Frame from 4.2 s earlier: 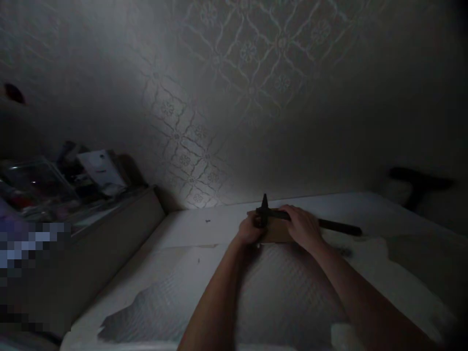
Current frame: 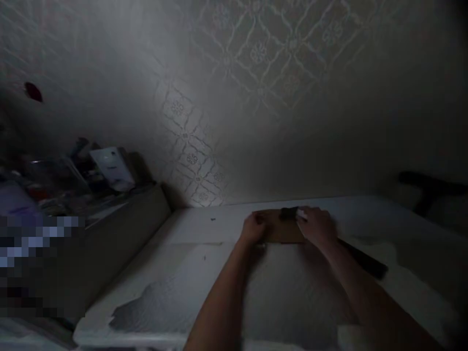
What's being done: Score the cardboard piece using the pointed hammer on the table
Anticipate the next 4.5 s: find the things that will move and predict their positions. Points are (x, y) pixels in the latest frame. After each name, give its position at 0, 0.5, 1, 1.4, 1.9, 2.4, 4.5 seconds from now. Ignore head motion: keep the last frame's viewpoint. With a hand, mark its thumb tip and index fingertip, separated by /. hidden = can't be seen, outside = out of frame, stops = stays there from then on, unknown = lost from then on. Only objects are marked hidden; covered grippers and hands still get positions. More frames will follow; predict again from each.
small metal nail: (213, 219) (213, 219) hidden hidden hidden (241, 214) (271, 222)
left hand: (267, 225)/(266, 213) (258, 220)/(261, 216) (217, 224)/(215, 215) (217, 225)/(219, 225) (218, 224)/(219, 226) (241, 212)/(240, 215) (272, 221)/(273, 222)

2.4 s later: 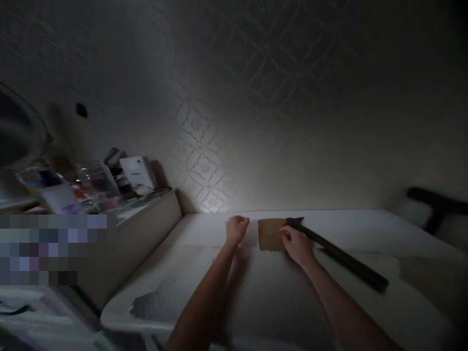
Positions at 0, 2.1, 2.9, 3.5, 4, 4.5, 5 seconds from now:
pointed hammer with black handle: (334, 251) (334, 249) (326, 240) (326, 240) (328, 239) (326, 238) (325, 235)
small metal nail: (248, 221) (276, 230) hidden hidden hidden hidden hidden
left hand: (248, 219)/(247, 222) (277, 229)/(278, 230) unknown
right hand: (284, 234)/(278, 233) (311, 233)/(311, 229) (304, 231)/(300, 224) (303, 231)/(300, 224) (306, 230)/(302, 223) (306, 231)/(299, 223) (306, 231)/(297, 223)

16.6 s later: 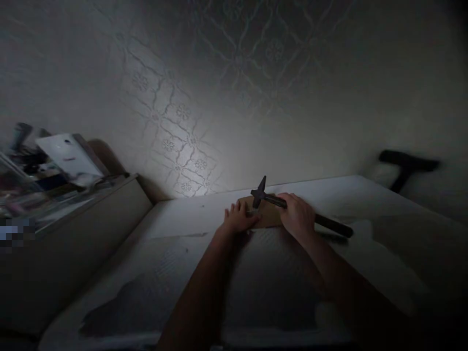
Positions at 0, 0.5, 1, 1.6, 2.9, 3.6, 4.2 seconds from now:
pointed hammer with black handle: (301, 212) (301, 210) (301, 209) (300, 209) (315, 222) stops
right hand: (280, 206)/(276, 199) (282, 204)/(277, 198) (283, 205)/(276, 198) (281, 203)/(276, 195) (273, 206)/(271, 201) (264, 208)/(258, 203) (265, 208)/(261, 206)

